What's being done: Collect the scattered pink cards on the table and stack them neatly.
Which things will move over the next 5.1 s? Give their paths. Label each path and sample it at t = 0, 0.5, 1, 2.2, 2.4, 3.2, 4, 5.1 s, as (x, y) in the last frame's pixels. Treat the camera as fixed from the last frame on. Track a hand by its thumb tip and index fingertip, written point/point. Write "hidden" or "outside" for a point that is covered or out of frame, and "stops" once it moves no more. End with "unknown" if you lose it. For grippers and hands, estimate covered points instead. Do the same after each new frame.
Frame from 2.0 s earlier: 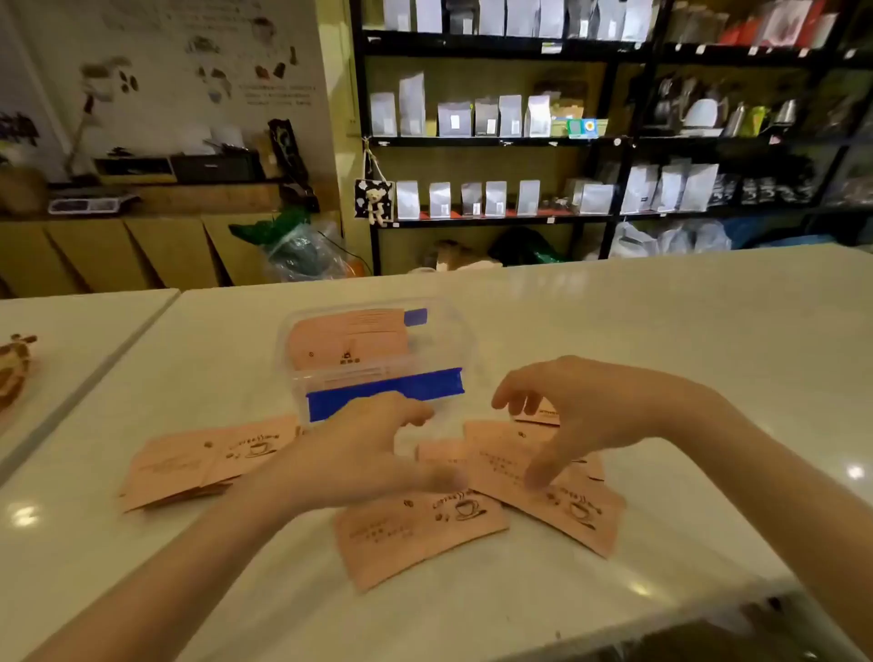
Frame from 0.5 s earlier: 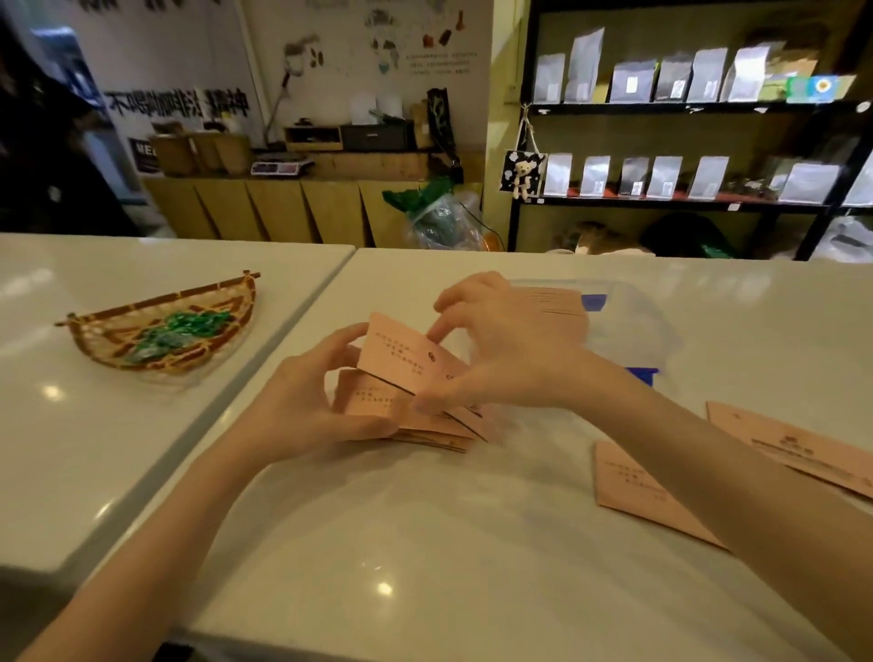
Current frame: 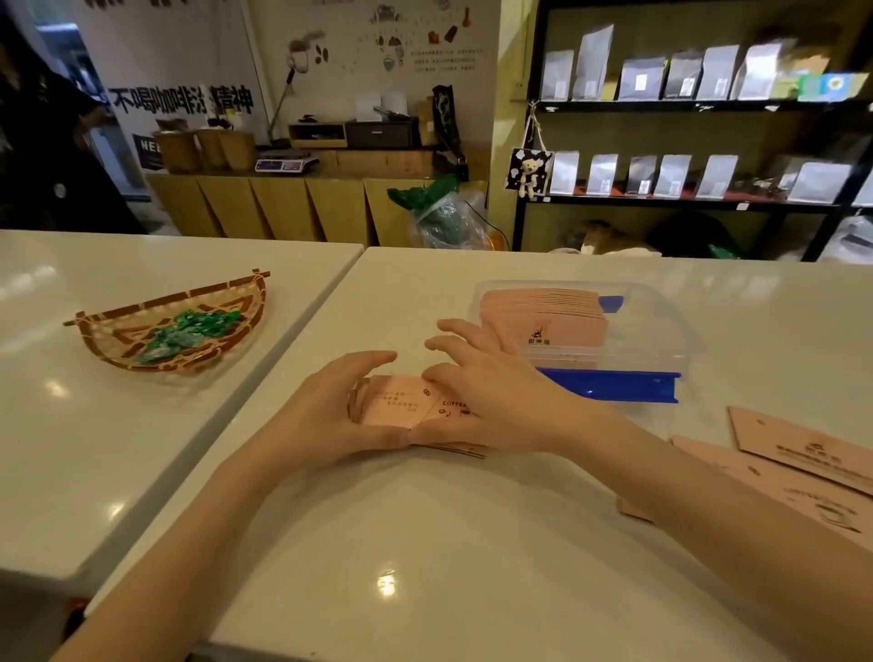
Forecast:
stack of pink cards: (416, 426) (450, 428) (450, 428) (450, 428) (450, 428) (423, 438) (434, 419) (434, 419)
pink card with coffee cup print: (416, 405) (390, 395) (390, 395) (390, 395) (390, 395) hidden hidden hidden
pink card with coffee cup print: (636, 509) (636, 509) (758, 520) (592, 376) (488, 369) hidden hidden hidden
pink card with company logo: (805, 449) (826, 455) (845, 461) (635, 310) (512, 313) (435, 388) (452, 399) (452, 399)
pink card with coffee cup print: (777, 491) (777, 491) (777, 491) (777, 491) (777, 491) (777, 491) (777, 491) (823, 435)
left hand: (421, 436)/(402, 346) (665, 421)/(663, 360) (798, 584)/(778, 439) (595, 413)/(608, 321) (505, 407)/(501, 294) (438, 426)/(395, 329) (763, 435)/(746, 355) (716, 452)/(687, 378)
right hand: (407, 430)/(413, 372) (631, 358)/(611, 308) (845, 486)/(842, 404) (624, 345)/(638, 275) (510, 348)/(521, 280) (429, 415)/(452, 362) (780, 397)/(746, 348) (785, 463)/(758, 397)

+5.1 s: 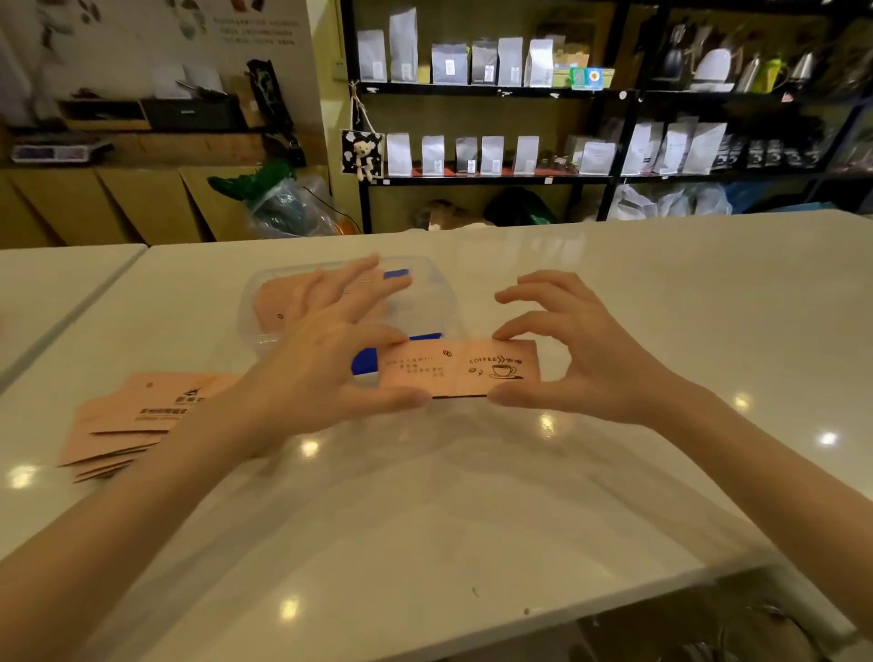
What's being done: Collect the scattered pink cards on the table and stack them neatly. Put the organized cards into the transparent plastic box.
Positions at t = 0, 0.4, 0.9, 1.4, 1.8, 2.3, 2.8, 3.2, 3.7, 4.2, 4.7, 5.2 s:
stack of pink cards: (136, 426) (136, 426) (136, 426) (161, 425) (178, 423) (156, 448) (351, 401) (337, 414) (333, 415) (325, 403) stops
pink card with coffee cup print: (458, 369) (264, 336) (134, 410) (159, 422) (174, 424) (155, 462) hidden hidden hidden hidden hidden hidden
left hand: (433, 399)/(429, 337) (241, 372)/(253, 298) (91, 451)/(141, 379) (163, 416)/(187, 365) (156, 432)/(193, 390) (145, 460)/(173, 399) (349, 431)/(338, 380) (326, 439)/(322, 383) (303, 463)/(299, 401) (337, 437)/(306, 374) (308, 439)/(289, 356) (308, 443)/(318, 394)
right hand: (487, 395)/(482, 342) (313, 366)/(315, 306) (191, 444)/(204, 377) (186, 403)/(189, 361) (205, 424)/(226, 394) (195, 450)/(216, 402) (394, 418)/(384, 379) (381, 428)/(374, 372) (385, 450)/(386, 381) (353, 434)/(355, 350) (386, 432)/(375, 353) (364, 427)/(360, 379)

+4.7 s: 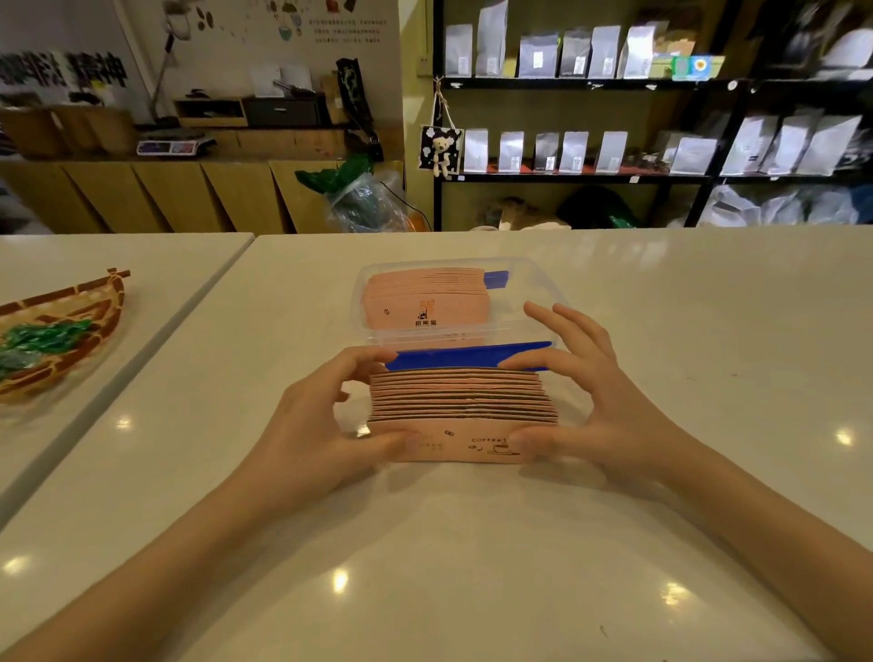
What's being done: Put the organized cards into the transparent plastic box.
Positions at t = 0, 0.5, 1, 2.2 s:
stack of pink cards: (461, 414) (458, 416) (422, 252) (427, 313)
left hand: (429, 441)/(413, 356) (432, 446)/(438, 396) (382, 269)/(387, 221) (385, 315)/(389, 292)
right hand: (506, 443)/(493, 359) (488, 436)/(476, 384) (453, 256)/(447, 220) (456, 310)/(455, 290)

